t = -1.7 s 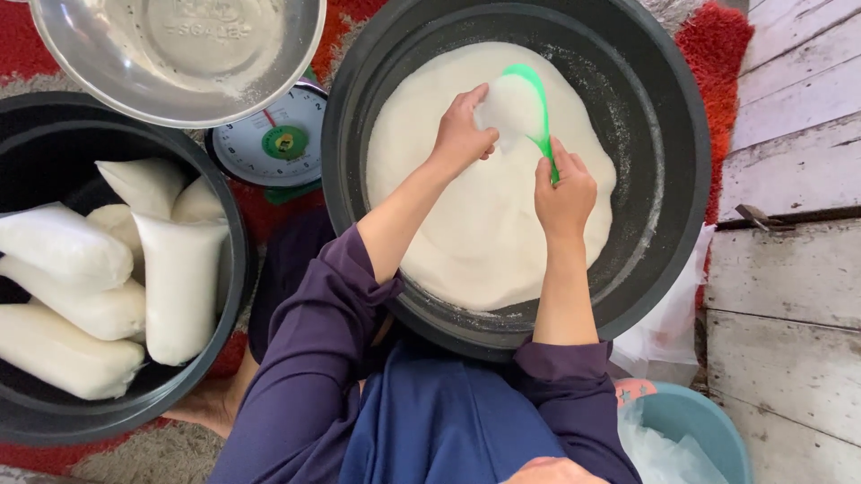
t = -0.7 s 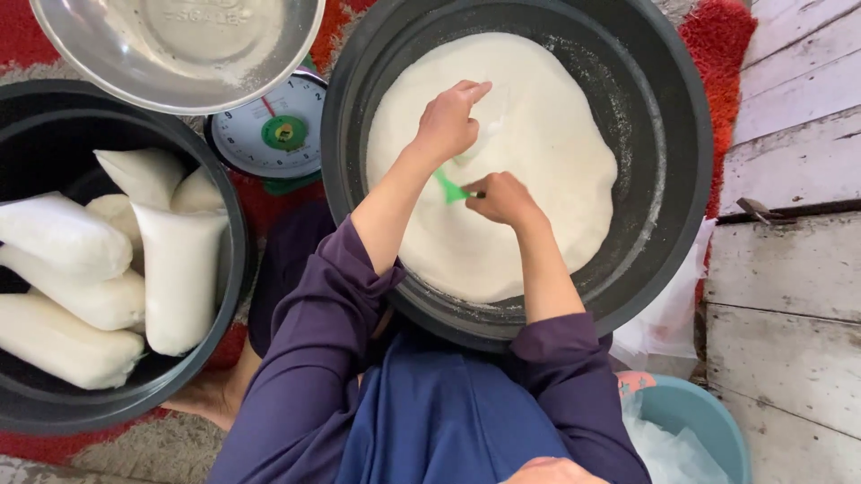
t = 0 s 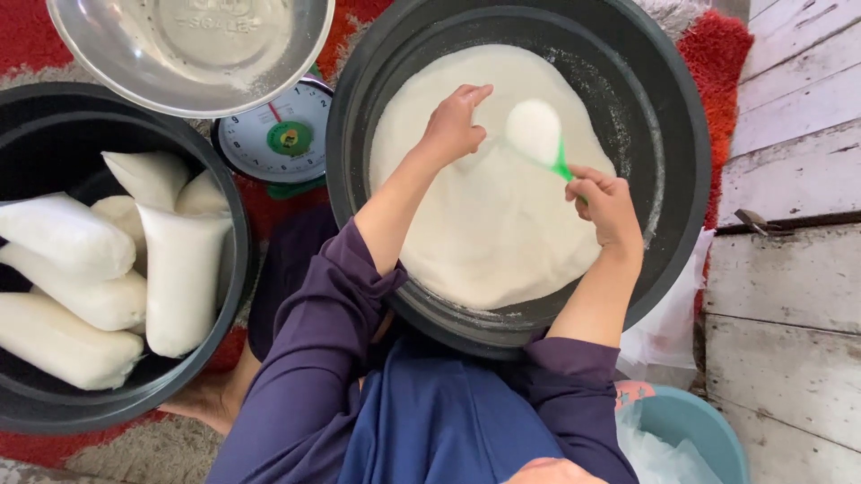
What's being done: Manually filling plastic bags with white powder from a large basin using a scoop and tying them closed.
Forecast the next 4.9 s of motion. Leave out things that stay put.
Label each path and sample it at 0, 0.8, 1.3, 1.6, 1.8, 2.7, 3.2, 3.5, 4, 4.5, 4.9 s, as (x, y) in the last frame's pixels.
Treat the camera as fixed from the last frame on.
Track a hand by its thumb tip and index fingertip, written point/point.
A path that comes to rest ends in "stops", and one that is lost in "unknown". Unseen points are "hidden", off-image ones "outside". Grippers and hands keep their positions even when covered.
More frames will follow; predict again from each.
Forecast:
green plastic scoop: (545, 145) (541, 115) (549, 126) (504, 193) (452, 178) (561, 136) (546, 111) (545, 111) (544, 109) (473, 169) (456, 218)
left hand: (470, 137)/(489, 95) (490, 133)/(494, 86) (475, 127)/(488, 86) (475, 124)/(496, 89) (471, 126)/(503, 93) (480, 127)/(497, 83) (489, 130)/(497, 82) (490, 130)/(496, 81) (485, 128)/(494, 79) (475, 120)/(494, 82) (476, 123)/(495, 84)
right hand: (577, 186)/(568, 169) (548, 163)/(554, 137) (567, 173)/(570, 143) (546, 213)/(536, 190) (479, 200)/(469, 181) (588, 179)/(580, 160) (555, 163)/(557, 138) (551, 161)/(557, 136) (561, 165)/(566, 133) (503, 201)/(492, 178) (487, 224)/(474, 220)

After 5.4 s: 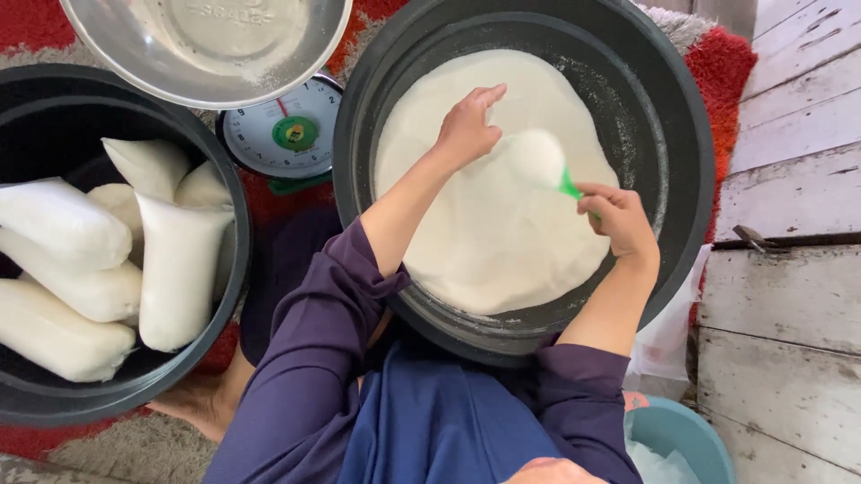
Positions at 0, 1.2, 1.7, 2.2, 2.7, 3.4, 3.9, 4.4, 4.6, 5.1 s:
green plastic scoop: (550, 171) (538, 115) (503, 199) (455, 225) (560, 166) (550, 123) (578, 109) (587, 102) (577, 106) (451, 203)
clear plastic bag of white powder: (503, 133) (506, 136) (501, 137) (504, 137) (505, 138) (512, 138) (515, 142) (521, 149) (506, 147) (503, 141)
left hand: (485, 132)/(503, 92) (492, 141)/(501, 89) (480, 131)/(497, 94) (482, 132)/(501, 94) (485, 135)/(502, 92) (494, 142)/(503, 94) (497, 143)/(510, 96) (499, 146)/(520, 102) (490, 133)/(508, 92) (485, 129)/(507, 86)
right hand: (586, 205)/(575, 186) (551, 172)/(556, 144) (544, 221)/(532, 201) (490, 232)/(475, 226) (593, 206)/(583, 183) (557, 173)/(562, 147) (565, 161)/(581, 141) (563, 161)/(568, 151) (586, 159)/(575, 164) (485, 217)/(482, 206)

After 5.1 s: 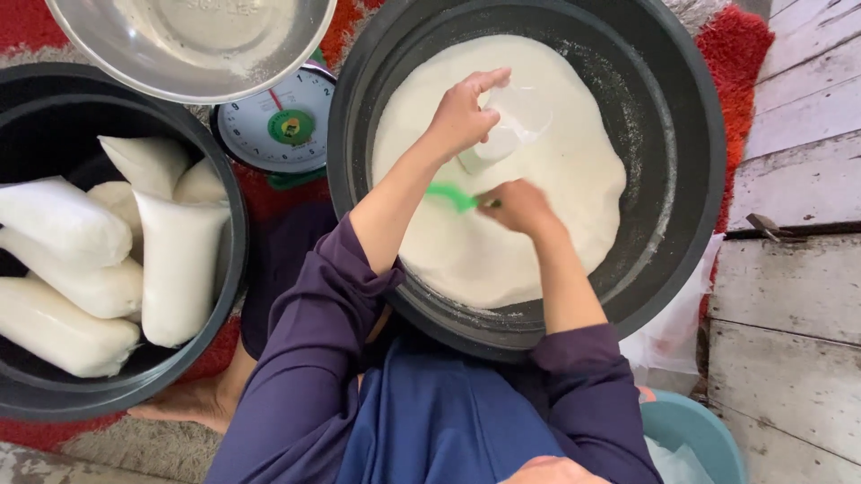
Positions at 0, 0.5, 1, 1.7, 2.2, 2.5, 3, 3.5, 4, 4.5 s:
green plastic scoop: (452, 196) (515, 182) (574, 107) (556, 112) (498, 195) (451, 225) (541, 173) (562, 103) (593, 109) (566, 155)
left hand: (485, 120)/(507, 75) (489, 126)/(513, 74) (489, 137)/(511, 72) (486, 130)/(502, 71) (480, 127)/(496, 73) (481, 126)/(499, 71) (490, 131)/(509, 70) (491, 137)/(511, 70) (488, 138)/(513, 76) (492, 143)/(524, 92)
right hand: (487, 210)/(483, 200) (561, 201)/(549, 193) (592, 157)/(593, 137) (573, 155)/(576, 137) (540, 211)/(532, 199) (485, 229)/(476, 222) (586, 197)/(578, 182) (582, 153)/(585, 132) (597, 157)/(612, 130) (517, 152)/(532, 149)

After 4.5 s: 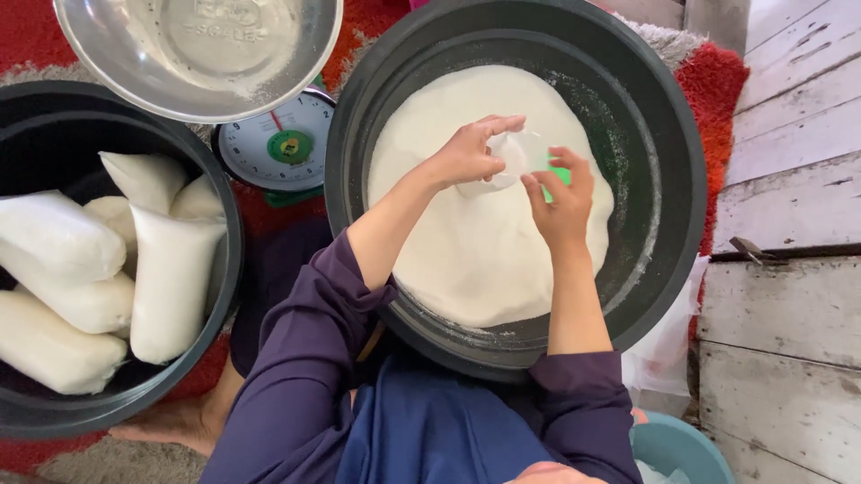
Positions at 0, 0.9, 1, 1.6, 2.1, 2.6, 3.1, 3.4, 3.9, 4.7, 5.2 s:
green plastic scoop: (558, 175) (558, 175) (558, 175) (572, 178) (552, 135) (594, 124) (591, 131) (571, 152) (563, 124) (585, 131) (546, 164)
clear plastic bag of white powder: (503, 161) (511, 175) (513, 175) (522, 178) (522, 175) (518, 168) (524, 164) (519, 170) (518, 171) (521, 164) (511, 179)
left hand: (491, 166)/(522, 120) (500, 169)/(535, 127) (499, 166)/(532, 125) (505, 170)/(539, 128) (505, 168)/(537, 124) (505, 159)/(531, 112) (503, 160)/(530, 116) (502, 162)/(532, 124) (501, 162)/(530, 125) (500, 162)/(522, 121) (499, 168)/(521, 159)
right hand: (515, 175)/(529, 172) (534, 180)/(545, 184) (581, 172)/(579, 185) (584, 206)/(588, 197) (568, 184)/(566, 166) (613, 184)/(617, 160) (616, 182)/(615, 162) (574, 190)/(579, 177) (582, 175)/(581, 159) (611, 185)/(615, 166) (534, 195)/(552, 169)

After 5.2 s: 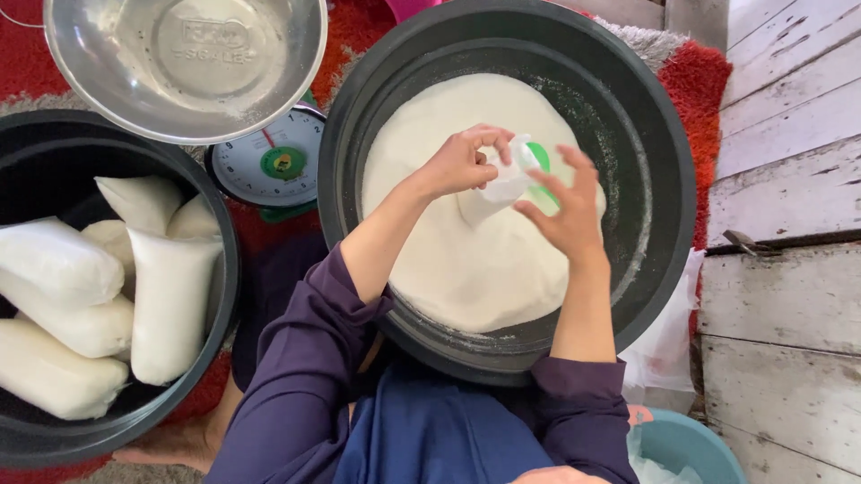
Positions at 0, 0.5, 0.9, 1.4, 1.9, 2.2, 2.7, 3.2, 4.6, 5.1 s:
clear plastic bag of white powder: (498, 181) (498, 182) (495, 188) (498, 181) (490, 183) (488, 181) (488, 182) (508, 201) (564, 201) (557, 197)
left hand: (485, 172)/(507, 161) (478, 171)/(509, 164) (488, 170)/(495, 134) (493, 147)/(496, 147) (490, 143)/(501, 141) (491, 137)/(501, 131) (491, 140)/(500, 135) (510, 186)/(518, 185) (536, 205)/(546, 166) (485, 146)/(507, 154)
right hand: (521, 196)/(538, 169) (533, 179)/(540, 173) (524, 190)/(521, 188) (530, 184)/(529, 184) (528, 186)/(523, 185) (508, 188)/(514, 179) (498, 193)/(513, 176) (488, 188)/(493, 169) (643, 192)/(590, 203) (655, 196)/(600, 203)

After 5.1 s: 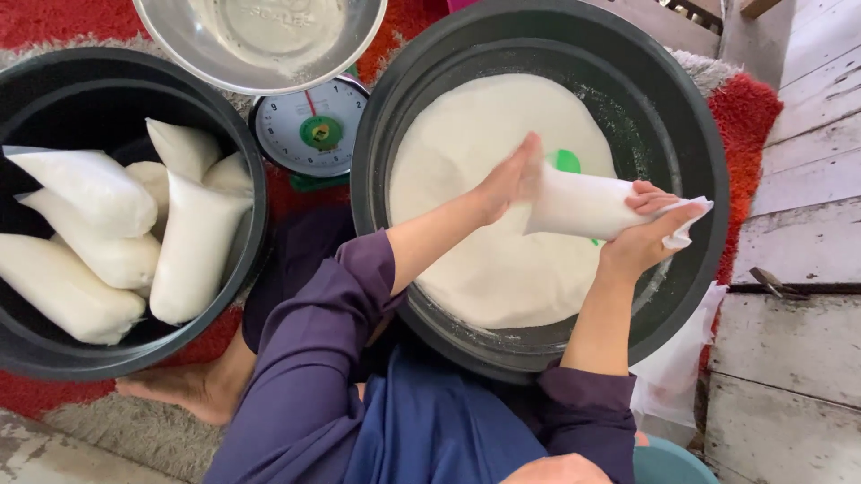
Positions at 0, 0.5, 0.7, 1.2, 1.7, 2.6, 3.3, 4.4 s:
clear plastic bag of white powder: (596, 207) (598, 207) (591, 209) (576, 215) (601, 100) outside (260, 24) (260, 24)
left hand: (534, 145)/(552, 157) (540, 241)/(564, 161) (543, 198)/(542, 158) (560, 217)/(582, 182) (526, 220)/(515, 217) (481, 179)/(491, 174) (507, 207)/(520, 203) (497, 192)/(498, 189)
right hand: (702, 216)/(642, 216) (717, 227)/(668, 222) (708, 230)/(657, 227) (656, 201)/(602, 214) (721, 102)/(703, 98) outside (510, 162)/(534, 142) (407, 105)/(424, 25)

